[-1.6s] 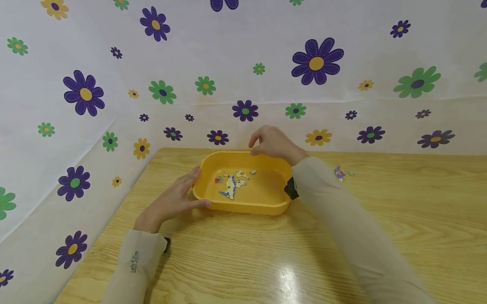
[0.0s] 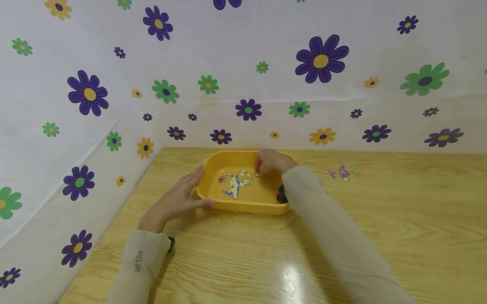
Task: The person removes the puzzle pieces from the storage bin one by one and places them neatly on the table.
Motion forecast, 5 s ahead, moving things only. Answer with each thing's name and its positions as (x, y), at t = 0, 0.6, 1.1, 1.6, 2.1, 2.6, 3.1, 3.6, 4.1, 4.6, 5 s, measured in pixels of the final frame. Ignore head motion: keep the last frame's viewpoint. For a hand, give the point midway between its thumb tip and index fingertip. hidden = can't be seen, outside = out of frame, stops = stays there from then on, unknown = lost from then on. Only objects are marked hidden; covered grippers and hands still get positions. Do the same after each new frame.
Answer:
tiny white puzzle piece: (257, 175) hidden hidden (257, 177) (252, 173) (247, 169) (250, 157) (268, 155) (283, 153) (305, 152) (326, 153)
right hand: (259, 174) (259, 175) (261, 175) (258, 173) (260, 176) (249, 168) (252, 158) (270, 156) (285, 155) (305, 154) (325, 154)

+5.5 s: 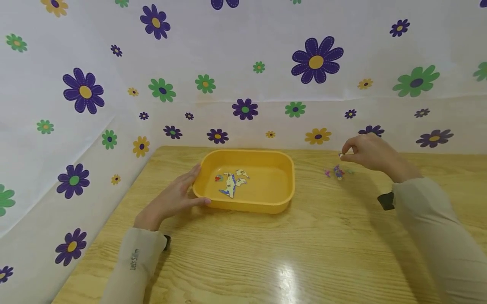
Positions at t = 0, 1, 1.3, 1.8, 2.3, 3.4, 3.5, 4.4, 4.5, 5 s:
tiny white puzzle piece: (341, 155) (362, 168) (363, 173) stops
right hand: (340, 157) (361, 169) (363, 170) (358, 165) (340, 157) (298, 147) (294, 146) (266, 146) (263, 145) (251, 148)

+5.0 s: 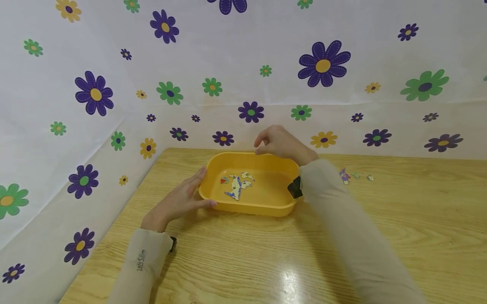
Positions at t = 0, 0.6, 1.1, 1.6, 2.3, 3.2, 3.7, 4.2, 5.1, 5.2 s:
cream patterned puzzle piece: (246, 184) (246, 184) (246, 184) (246, 184) (246, 185) (244, 178) (246, 162) (262, 157) (289, 156) (292, 156)
right hand: (257, 150) (248, 172) (248, 181) (248, 182) (250, 184) (248, 178) (250, 163) (265, 158) (291, 157) (294, 158)

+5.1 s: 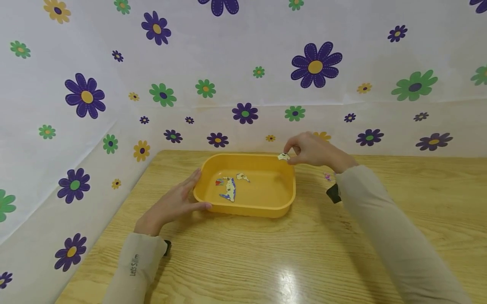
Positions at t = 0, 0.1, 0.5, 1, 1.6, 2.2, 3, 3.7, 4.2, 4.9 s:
cream patterned puzzle piece: (283, 157) (286, 157) (300, 157) (314, 159) (336, 161) (354, 165) (371, 172) (376, 175) stops
right hand: (286, 158) (289, 158) (300, 159) (314, 161) (336, 163) (353, 166) (371, 175) (379, 177) (381, 180) (357, 160)

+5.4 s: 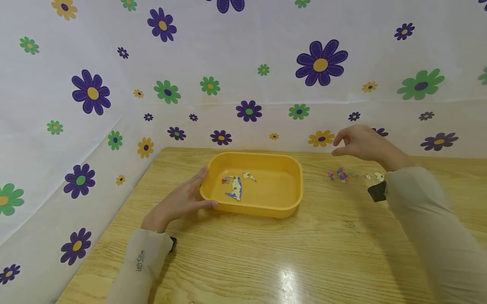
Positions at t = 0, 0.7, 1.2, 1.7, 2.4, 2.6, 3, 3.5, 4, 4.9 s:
right hand: (331, 150) (292, 146) (273, 144) (248, 154) (246, 174) (252, 175) (252, 174) (252, 176) stops

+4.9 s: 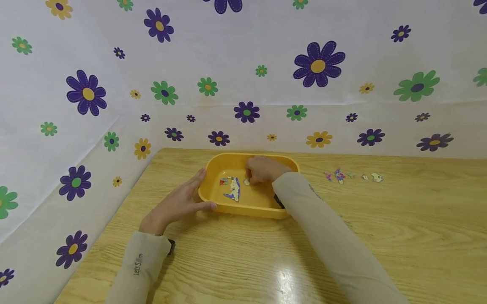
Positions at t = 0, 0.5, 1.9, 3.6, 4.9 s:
cream tapered puzzle piece: (247, 182) (247, 181) (271, 151) (345, 160) hidden
right hand: (251, 179) (253, 178) (277, 151) (348, 163) unknown

